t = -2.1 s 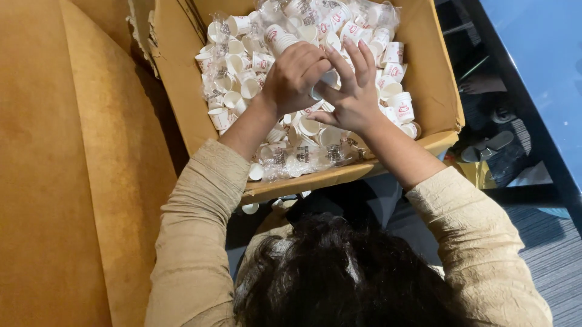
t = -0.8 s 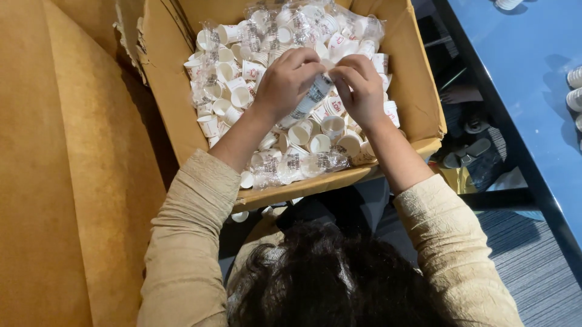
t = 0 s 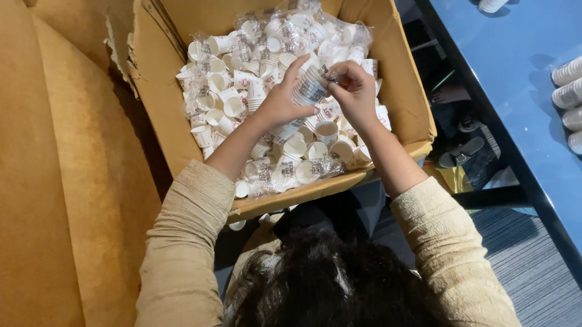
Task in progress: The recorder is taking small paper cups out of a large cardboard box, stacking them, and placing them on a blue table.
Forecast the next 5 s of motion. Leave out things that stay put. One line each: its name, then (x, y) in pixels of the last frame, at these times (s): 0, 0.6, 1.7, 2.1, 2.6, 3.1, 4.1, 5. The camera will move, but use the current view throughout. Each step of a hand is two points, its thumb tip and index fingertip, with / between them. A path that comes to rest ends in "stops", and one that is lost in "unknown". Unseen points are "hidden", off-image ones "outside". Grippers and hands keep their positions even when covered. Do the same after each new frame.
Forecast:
stack of paper cups in clear wrap: (308, 84) (311, 70) (318, 114) (486, 68) outside outside hidden hidden
left hand: (318, 110)/(306, 53) (320, 96)/(301, 48) (318, 87)/(319, 62) (467, 61)/(483, 5) outside outside/(575, 70) (314, 60)/(314, 21) (272, 91)/(258, 70)
right hand: (325, 82)/(333, 76) (319, 83)/(326, 65) (321, 98)/(330, 83) (488, 109)/(528, 76) outside outside (339, 61)/(350, 25) (301, 95)/(305, 85)

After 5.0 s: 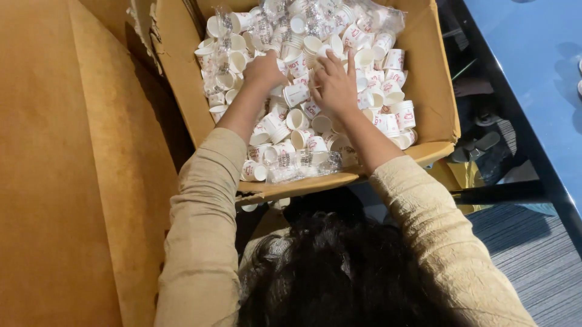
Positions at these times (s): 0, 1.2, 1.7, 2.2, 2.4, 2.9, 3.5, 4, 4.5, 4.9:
stack of white paper cups: hidden (318, 45) (308, 58) (326, 68) (336, 60) (335, 59) (318, 68) (319, 68) (339, 61) (375, 52)
short stack of white paper cups: hidden (263, 63) (276, 69) hidden hidden hidden hidden hidden hidden hidden
short stack of white paper cups: hidden hidden hidden hidden hidden (285, 6) (305, 14) hidden hidden hidden
left hand: (285, 78)/(272, 57) (254, 55)/(251, 61) (267, 63)/(261, 63) (310, 83)/(309, 80) (293, 76)/(292, 71) (287, 39)/(288, 28) (316, 29)/outside (266, 30)/(267, 9) (312, 58)/(310, 27) (299, 88)/(304, 68)
right hand: (315, 83)/(319, 72) (327, 62)/(321, 56) (312, 78)/(307, 75) (314, 67)/(343, 34) (319, 65)/(350, 32) (321, 74)/(350, 28) (309, 87)/(337, 26) (310, 83)/(324, 29) (334, 62)/(353, 20) (376, 40)/(405, 22)

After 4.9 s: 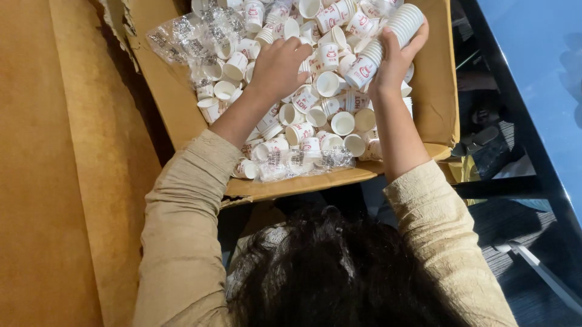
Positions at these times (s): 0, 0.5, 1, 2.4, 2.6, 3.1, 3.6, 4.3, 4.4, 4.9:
stack of white paper cups: (386, 45) (385, 49) (392, 43) (425, 38) (422, 38) (406, 30) (374, 36) (383, 21) stops
clear printed plastic sleeve: (182, 38) (182, 38) (362, 24) hidden hidden (362, 57) (348, 60) (353, 40) stops
left hand: (303, 81)/(309, 61) (268, 45)/(268, 41) (325, 46)/(328, 20) (326, 61)/(341, 44) (330, 61)/(345, 46) (343, 78)/(353, 46) (347, 75)/(342, 37) (342, 65)/outside (339, 75)/(331, 14) (334, 62)/(337, 22)
right hand: (389, 32)/(420, 14) (384, 35)/(426, 17) (390, 30)/(440, 13) (444, 26)/(475, 27) (446, 24)/(471, 26) (415, 17)/(455, 19) (368, 32)/(410, 18) (365, 33)/outside (375, 31)/(430, 5) (365, 34)/(430, 5)

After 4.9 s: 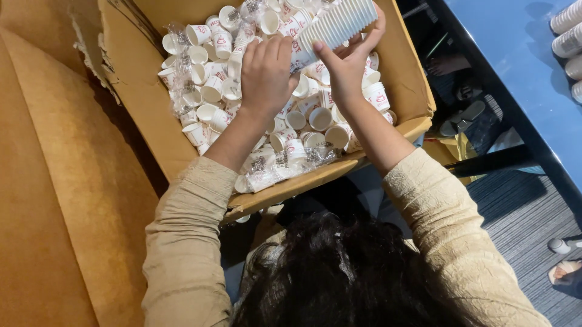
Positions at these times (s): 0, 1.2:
stack of white paper cups: (331, 32) (269, 56)
clear printed plastic sleeve: (302, 55) (238, 56)
left hand: (296, 75)/(289, 38) (296, 60)/(294, 29)
right hand: (316, 44)/(373, 6) (294, 76)/(290, 60)

